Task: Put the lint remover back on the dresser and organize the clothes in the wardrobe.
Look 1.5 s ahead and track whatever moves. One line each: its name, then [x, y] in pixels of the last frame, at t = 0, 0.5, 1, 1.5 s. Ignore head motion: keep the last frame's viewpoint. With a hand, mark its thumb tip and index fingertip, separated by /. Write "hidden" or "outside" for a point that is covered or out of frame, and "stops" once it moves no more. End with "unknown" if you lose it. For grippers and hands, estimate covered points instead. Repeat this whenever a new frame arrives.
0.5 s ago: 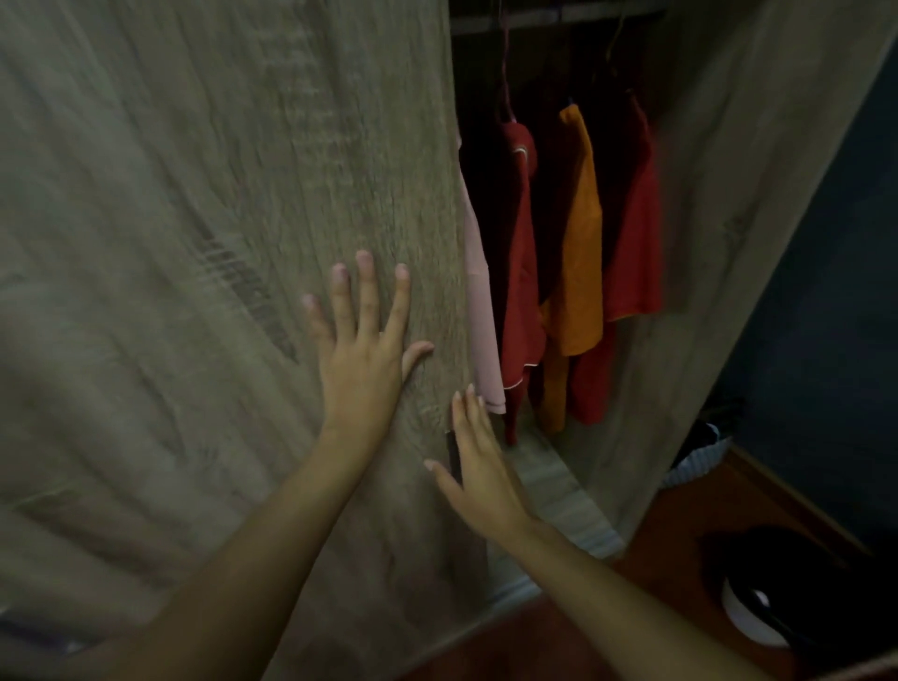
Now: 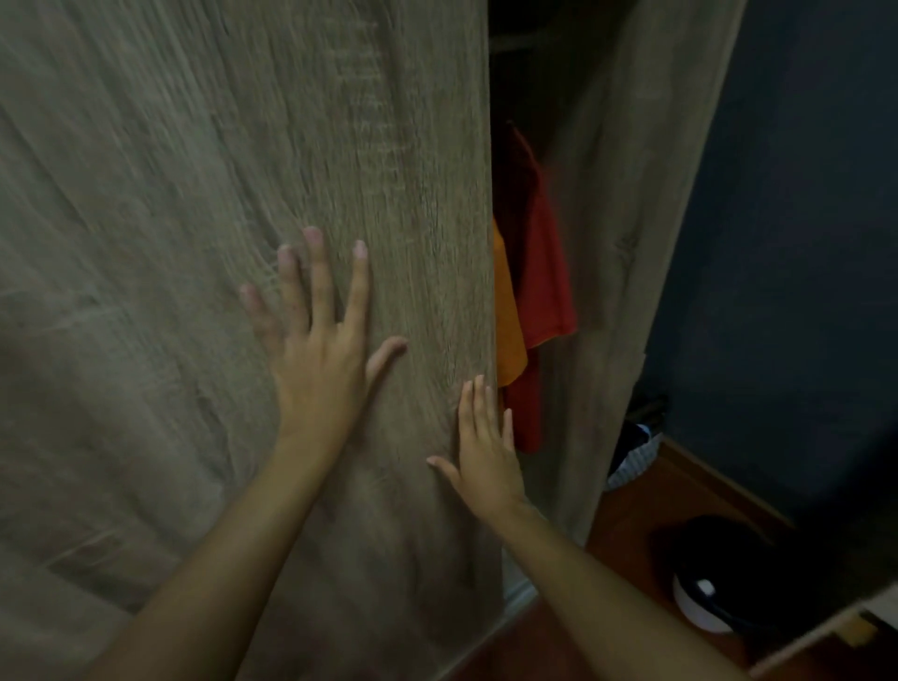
wood-grain sliding wardrobe door: [239, 323] [413, 259] [490, 232] [490, 239]
left hand: [402, 329]/[347, 242] [545, 266]/[525, 191] [611, 238]/[601, 167] [612, 237]/[597, 168]
right hand: [425, 455]/[474, 382] [527, 391]/[583, 327] [567, 360]/[629, 303] [575, 360]/[628, 303]

